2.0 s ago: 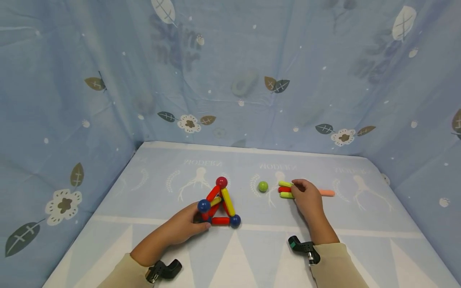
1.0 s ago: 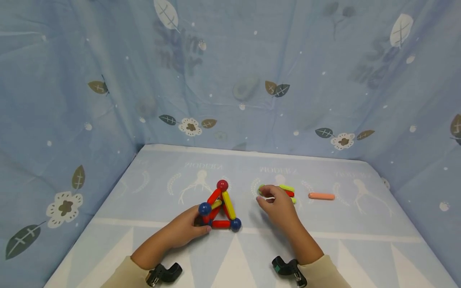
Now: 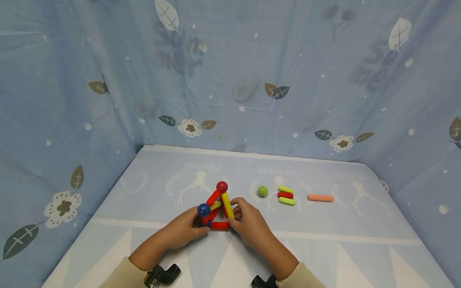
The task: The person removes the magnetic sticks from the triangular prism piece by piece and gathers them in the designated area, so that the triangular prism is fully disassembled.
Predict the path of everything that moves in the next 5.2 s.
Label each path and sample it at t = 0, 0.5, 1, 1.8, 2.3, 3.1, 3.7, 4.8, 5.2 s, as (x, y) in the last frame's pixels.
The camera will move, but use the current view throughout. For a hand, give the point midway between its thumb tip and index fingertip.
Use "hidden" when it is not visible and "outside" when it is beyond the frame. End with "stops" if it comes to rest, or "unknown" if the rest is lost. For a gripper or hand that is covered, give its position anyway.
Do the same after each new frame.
long yellow magnetic stick: (228, 206) (229, 206) (234, 200) (237, 199) (236, 202) (253, 205) (280, 209) (324, 209) (324, 205)
right hand: (225, 213) (227, 213) (235, 206) (238, 202) (240, 205) (257, 208) (285, 210) (332, 209) (333, 206)

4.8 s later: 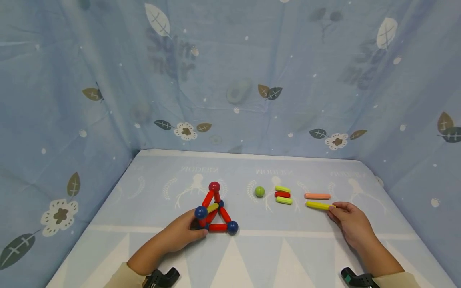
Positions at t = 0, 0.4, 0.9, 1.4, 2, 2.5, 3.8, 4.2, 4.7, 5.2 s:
blue magnetic ball: (233, 227) (233, 227) (233, 227) (233, 227) (233, 227) (233, 227) (233, 225) (237, 210) stops
short red magnetic stick: (218, 228) (218, 228) (218, 228) (218, 228) (218, 228) (218, 228) (219, 227) (224, 219) stops
short red magnetic stick: (225, 215) (225, 215) (225, 215) (225, 215) (225, 215) (225, 215) (225, 214) (227, 206) stops
left hand: (207, 224) (207, 225) (207, 225) (208, 224) (208, 226) (207, 225) (207, 224) (196, 202) (195, 207) (196, 209)
right hand: (328, 207) (330, 204) (331, 202) (332, 203) (324, 193) (261, 198) (225, 223) (230, 211) stops

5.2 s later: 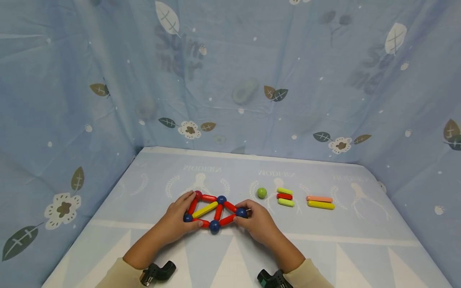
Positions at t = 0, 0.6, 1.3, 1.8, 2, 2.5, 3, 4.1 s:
blue magnetic ball: (241, 213) (243, 212) (257, 193) stops
right hand: (232, 214) (234, 214) (251, 193) (249, 191) (248, 193) (249, 192) (251, 191) (227, 227)

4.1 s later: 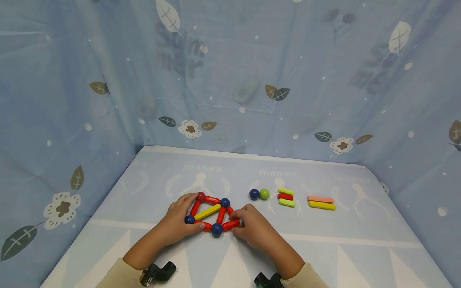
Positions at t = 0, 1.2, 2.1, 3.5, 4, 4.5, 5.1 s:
short red magnetic stick: (231, 225) (232, 226) (234, 232) (272, 216) (284, 211) (288, 208) (288, 207)
right hand: (228, 228) (229, 227) (232, 233) (269, 217) (284, 213) (291, 209) (291, 207)

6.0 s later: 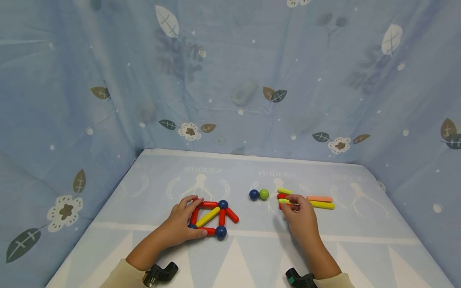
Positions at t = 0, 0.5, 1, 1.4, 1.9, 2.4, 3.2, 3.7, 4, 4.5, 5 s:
short red magnetic stick: (232, 215) (232, 215) (231, 214) (232, 214) (235, 210) (234, 211) (234, 213) (236, 213) (242, 215) (262, 216) (280, 216)
right hand: (282, 201) (249, 207) (229, 214) (229, 216) (233, 212) (232, 213) (232, 215) (234, 215) (241, 216) (262, 217) (281, 215)

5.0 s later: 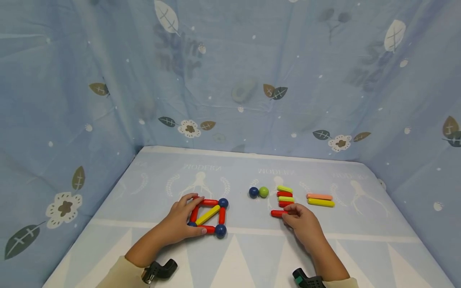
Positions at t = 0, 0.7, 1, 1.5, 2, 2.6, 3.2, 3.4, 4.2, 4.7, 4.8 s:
blue magnetic ball: (220, 230) (220, 230) (220, 230) (220, 230) (220, 230) (220, 230) (224, 228) (223, 228) (226, 230) (237, 217) (242, 213)
right hand: (281, 213) (290, 209) (291, 209) (292, 208) (276, 211) (229, 224) (213, 233) (212, 233) (215, 234) (230, 218) (236, 213)

